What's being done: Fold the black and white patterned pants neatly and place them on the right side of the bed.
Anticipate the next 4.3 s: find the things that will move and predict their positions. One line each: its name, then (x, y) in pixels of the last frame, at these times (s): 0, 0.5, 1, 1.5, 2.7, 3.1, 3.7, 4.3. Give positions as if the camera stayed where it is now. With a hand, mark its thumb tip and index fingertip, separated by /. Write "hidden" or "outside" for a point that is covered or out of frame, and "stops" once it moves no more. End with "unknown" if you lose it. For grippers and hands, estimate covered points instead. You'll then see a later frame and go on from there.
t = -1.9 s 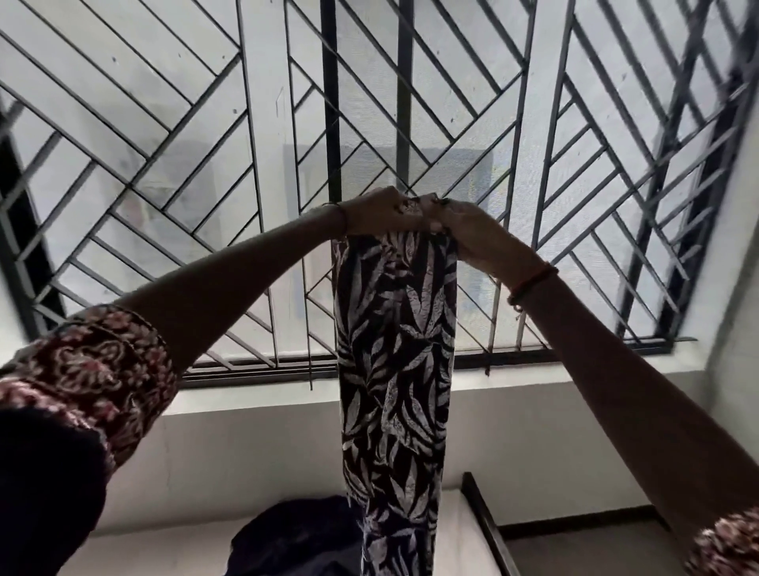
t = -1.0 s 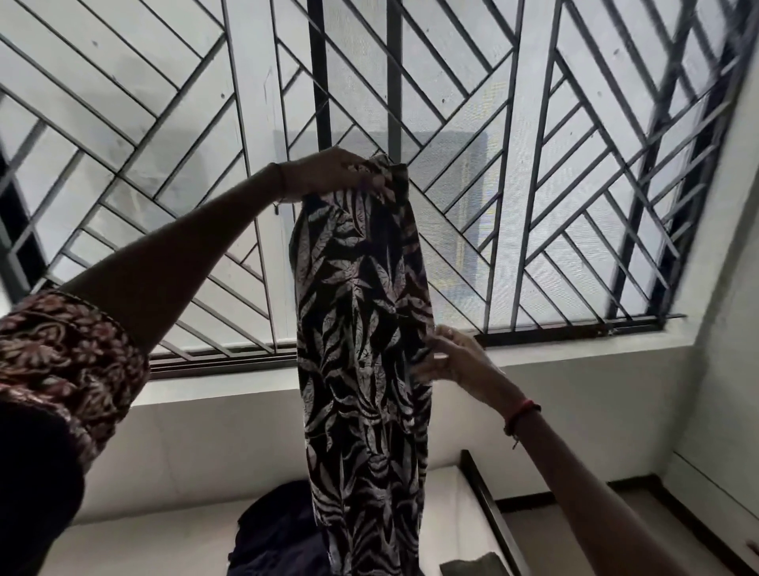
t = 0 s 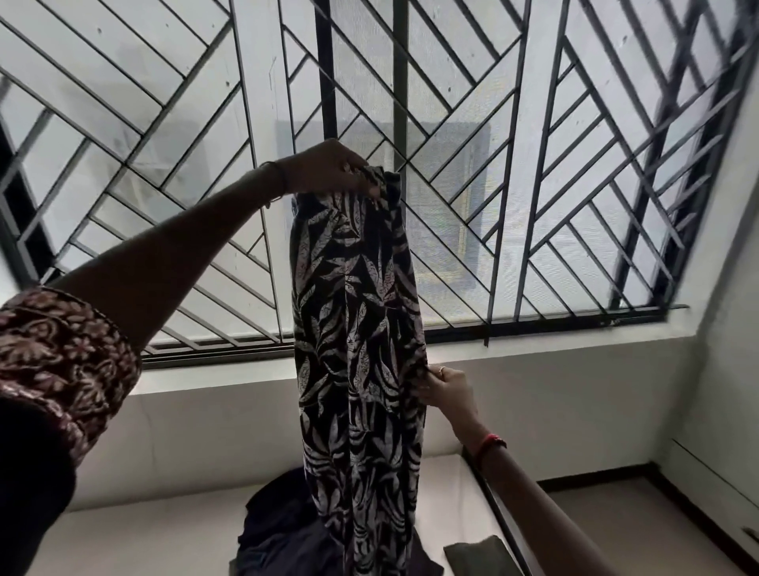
black and white leaf-patterned pants: (361, 380) (360, 376) (360, 382) (370, 402) (388, 441) (391, 386) (383, 369) (359, 353)
left hand: (388, 194)/(384, 192) (368, 185)/(373, 179) (326, 198)/(327, 193) (298, 249)/(291, 259) (417, 365)/(413, 363) unknown
right hand: (411, 367)/(415, 388) (383, 411)/(402, 363) (422, 415)/(418, 395) (421, 420)/(422, 414) (421, 379)/(423, 368) (411, 402)/(409, 387) (419, 404)/(419, 400) (352, 465)/(355, 458)

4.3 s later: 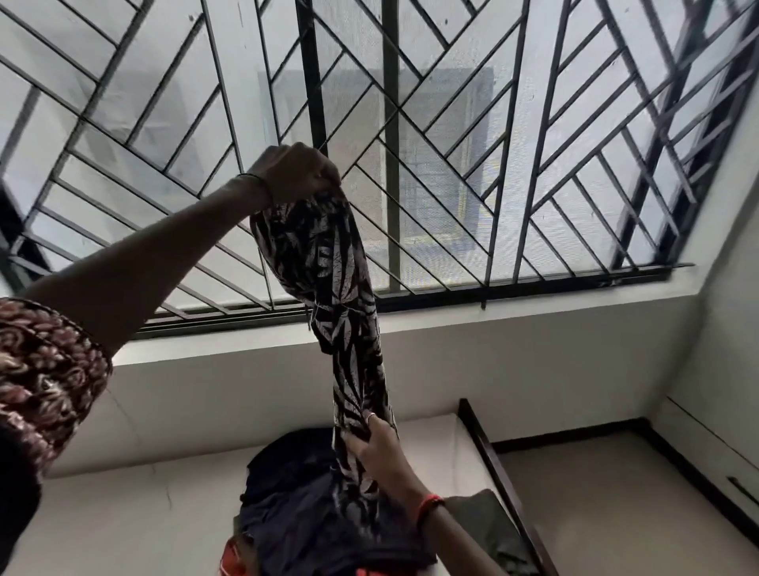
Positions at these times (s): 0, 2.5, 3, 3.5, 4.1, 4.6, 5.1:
black and white leaf-patterned pants: (344, 321) (304, 312) (340, 409) (403, 488) (365, 444) (397, 476) (402, 496)
right hand: (340, 435)/(344, 427) (431, 403)/(426, 400) (459, 375)/(456, 371) (407, 381)/(398, 375) (427, 447)/(433, 451) (458, 369)/(454, 382) (454, 402)/(461, 413)

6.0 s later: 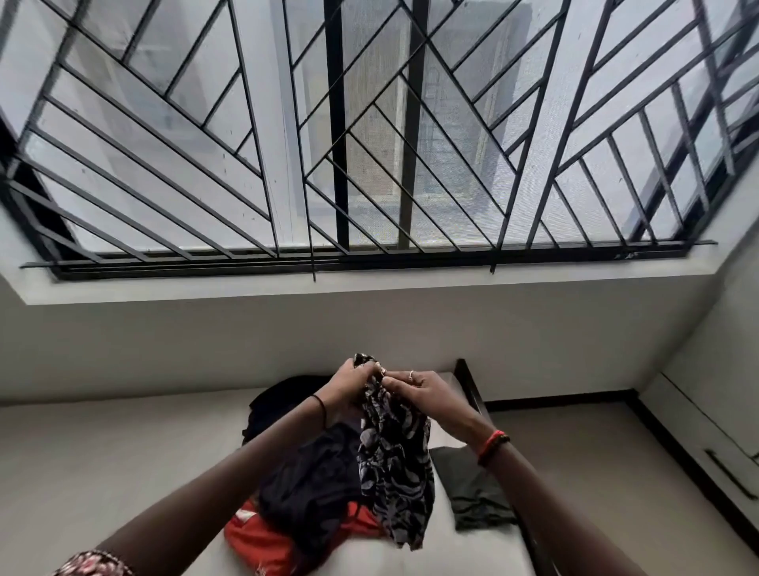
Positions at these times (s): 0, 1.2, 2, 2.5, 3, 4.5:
black and white leaf-patterned pants: (397, 457) (410, 476) (408, 557) outside outside outside
left hand: (379, 370)/(383, 372) (386, 384)/(401, 394) (397, 452)/(395, 443) (356, 571)/(376, 551) (410, 553)/(417, 538) outside
right hand: (385, 385)/(374, 378) (397, 420)/(390, 381) (416, 478)/(412, 433) outside outside outside

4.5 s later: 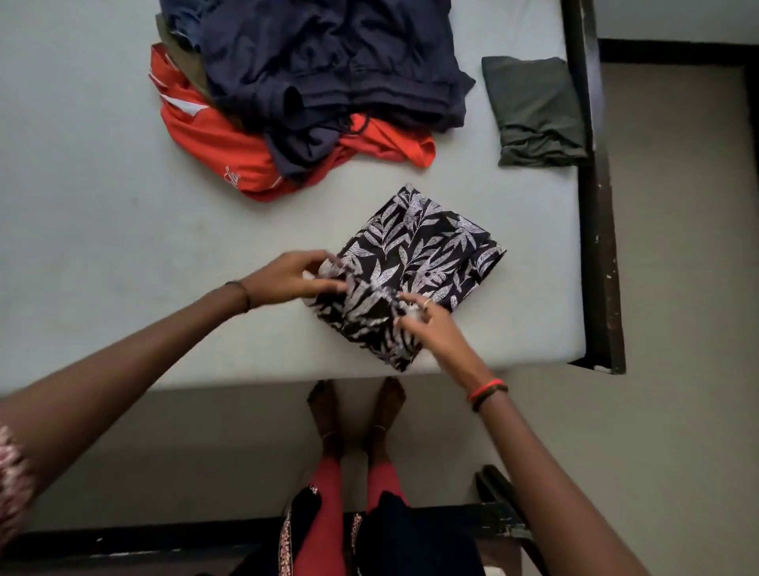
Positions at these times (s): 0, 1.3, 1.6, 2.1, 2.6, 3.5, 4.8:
black and white leaf-patterned pants: (406, 271) (403, 284) (412, 272) (416, 256) (413, 252) (550, 215) (550, 226)
left hand: (344, 287)/(344, 274) (332, 305)/(363, 293) (397, 228)/(388, 220) (348, 209)/(337, 213) (418, 255)/(400, 250) (542, 212)/(537, 205) (428, 167)/(441, 166)
right hand: (397, 323)/(392, 296) (367, 350)/(375, 302) (445, 277)/(421, 265) (443, 228)/(445, 231) (430, 234)/(437, 226) (567, 230)/(561, 217) (502, 190)/(501, 179)

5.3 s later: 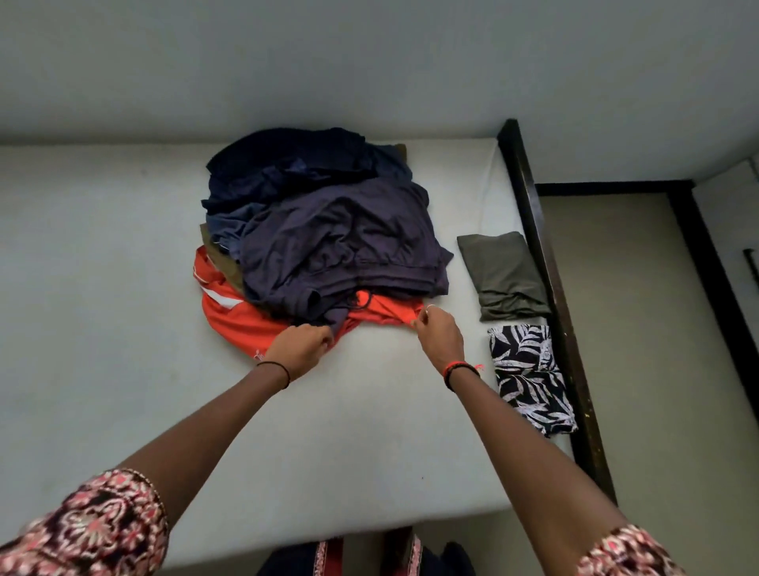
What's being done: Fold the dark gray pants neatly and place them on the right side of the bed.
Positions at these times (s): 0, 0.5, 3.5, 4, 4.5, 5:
dark gray pants: (342, 243) (343, 244) hidden hidden outside outside
left hand: (324, 343)/(329, 342) (273, 332)/(283, 307) unknown
right hand: (419, 320)/(421, 325) (421, 291)/(420, 259) unknown

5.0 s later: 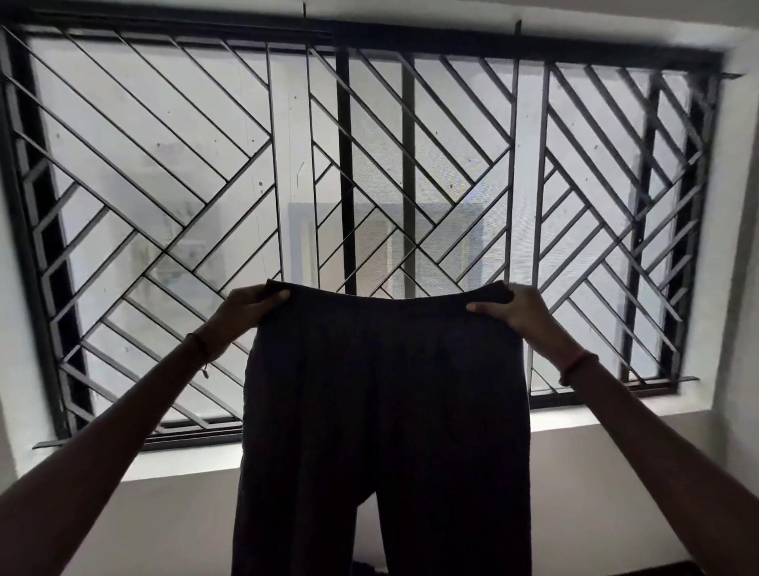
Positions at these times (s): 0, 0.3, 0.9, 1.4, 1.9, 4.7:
dark gray pants: (383, 439) (389, 433) (382, 452) (384, 441) (377, 434) (321, 455)
left hand: (287, 293)/(297, 290) (276, 289)/(295, 292) (350, 325)/(351, 324) (382, 305)/(386, 307) (367, 256)/(375, 255) (238, 286)/(233, 286)
right hand: (467, 309)/(478, 304) (493, 295)/(493, 293) (419, 331)/(429, 338) (379, 286)/(384, 313) (384, 284)/(381, 282) (402, 508)/(404, 507)

